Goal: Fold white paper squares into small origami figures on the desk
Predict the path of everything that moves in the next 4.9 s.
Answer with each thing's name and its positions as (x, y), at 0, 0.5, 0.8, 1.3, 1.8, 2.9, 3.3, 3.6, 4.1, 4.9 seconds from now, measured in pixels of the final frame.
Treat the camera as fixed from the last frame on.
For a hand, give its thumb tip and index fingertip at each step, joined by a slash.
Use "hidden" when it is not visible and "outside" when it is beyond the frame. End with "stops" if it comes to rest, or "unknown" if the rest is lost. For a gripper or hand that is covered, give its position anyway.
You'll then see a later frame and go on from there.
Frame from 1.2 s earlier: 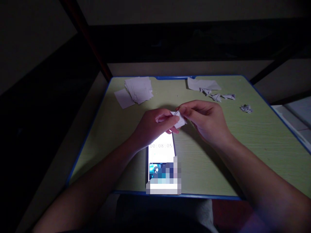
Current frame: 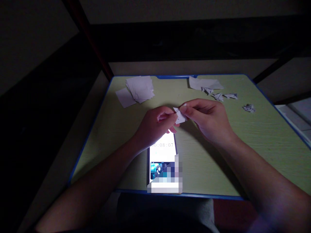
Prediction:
right hand: (180, 110)/(180, 111) (178, 113)/(178, 109) (176, 116)/(175, 110) (177, 116)/(174, 109) (179, 110)/(177, 107) (181, 111)/(182, 112) (179, 112)/(179, 114) (176, 115)/(178, 116) (178, 110)/(180, 114) (179, 112)/(182, 115)

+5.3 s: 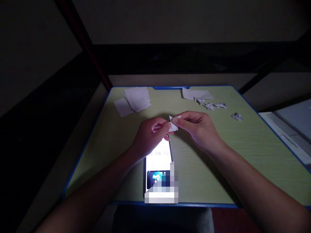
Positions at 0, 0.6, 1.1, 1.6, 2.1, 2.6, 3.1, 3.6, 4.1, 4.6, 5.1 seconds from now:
white folded origami figure: (173, 124) (172, 122) (169, 119) (169, 121) (169, 122) (169, 124) (171, 122) (174, 127) (171, 127) (172, 126) (175, 128)
left hand: (171, 125)/(172, 131) (171, 125)/(171, 128) (167, 123)/(169, 128) (168, 124)/(166, 128) (170, 123)/(168, 126) (170, 124)/(168, 128) (172, 127)/(170, 131) (173, 130)/(171, 134) (173, 127)/(170, 131) (172, 126)/(171, 134) (176, 127)/(176, 134)
right hand: (173, 121)/(173, 121) (174, 118)/(172, 120) (174, 119)/(170, 120) (173, 121)/(172, 123) (170, 123)/(173, 125) (170, 125)/(172, 127) (173, 120)/(174, 120) (174, 120)/(177, 123) (171, 123)/(173, 123) (171, 124)/(174, 125) (177, 120)/(179, 126)

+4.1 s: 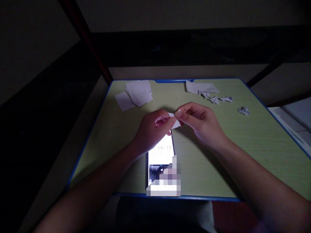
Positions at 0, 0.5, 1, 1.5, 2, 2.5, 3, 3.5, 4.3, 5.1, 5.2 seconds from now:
white folded origami figure: (174, 120) (175, 120) (178, 121) (172, 113) (175, 114) (174, 113) (172, 115) (176, 122) (178, 122) (176, 123) (175, 121)
left hand: (176, 121)/(173, 125) (176, 120)/(174, 128) (180, 120)/(180, 128) (173, 113)/(171, 121) (175, 114)/(175, 123) (174, 115)/(174, 122) (173, 117)/(169, 125) (177, 124)/(174, 128) (177, 125)/(172, 133) stops
right hand: (174, 116)/(177, 116) (174, 118)/(177, 119) (181, 113)/(183, 119) (175, 119)/(176, 116) (177, 117)/(181, 119) (172, 124)/(177, 115) (175, 118)/(179, 104) (179, 115)/(181, 118) (180, 115)/(184, 117) (177, 114)/(180, 116) (177, 114)/(178, 116)

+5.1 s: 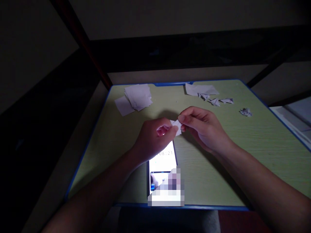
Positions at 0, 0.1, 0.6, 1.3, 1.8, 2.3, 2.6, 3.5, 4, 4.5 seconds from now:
left hand: (177, 129)/(172, 137) (176, 128)/(172, 136) (177, 127)/(176, 126) (173, 127)/(171, 133) (171, 125)/(169, 129) (174, 126)/(171, 128) (172, 124)/(169, 128) (169, 121)/(170, 124) (171, 120)/(170, 123) (172, 119)/(173, 122)
right hand: (178, 118)/(180, 120) (177, 118)/(179, 120) (178, 119)/(180, 122) (173, 123)/(176, 126) (173, 121)/(177, 122) (176, 119)/(178, 124) (175, 120)/(176, 125) (166, 132)/(171, 133) (169, 127)/(174, 132) (175, 120)/(177, 129)

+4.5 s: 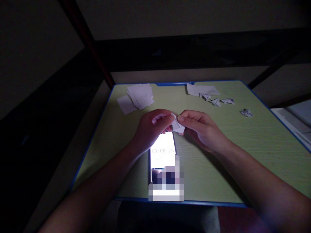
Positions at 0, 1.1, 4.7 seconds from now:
right hand: (177, 118)/(178, 128) (170, 128)/(177, 130) (172, 122)/(180, 126)

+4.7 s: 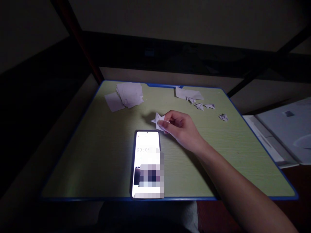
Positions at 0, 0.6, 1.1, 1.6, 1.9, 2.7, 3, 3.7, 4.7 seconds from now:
white folded origami figure: (160, 122) (159, 122) (161, 119) (155, 122) (157, 126) (163, 117) (162, 118) (160, 117) (156, 115)
right hand: (158, 123)/(165, 127) (156, 122)/(164, 126) (158, 120)/(164, 125) (156, 123)/(158, 123) (156, 125)/(160, 127) (164, 117)/(166, 120) (162, 118)/(164, 119) (161, 120)/(162, 120) (157, 128)/(154, 123)

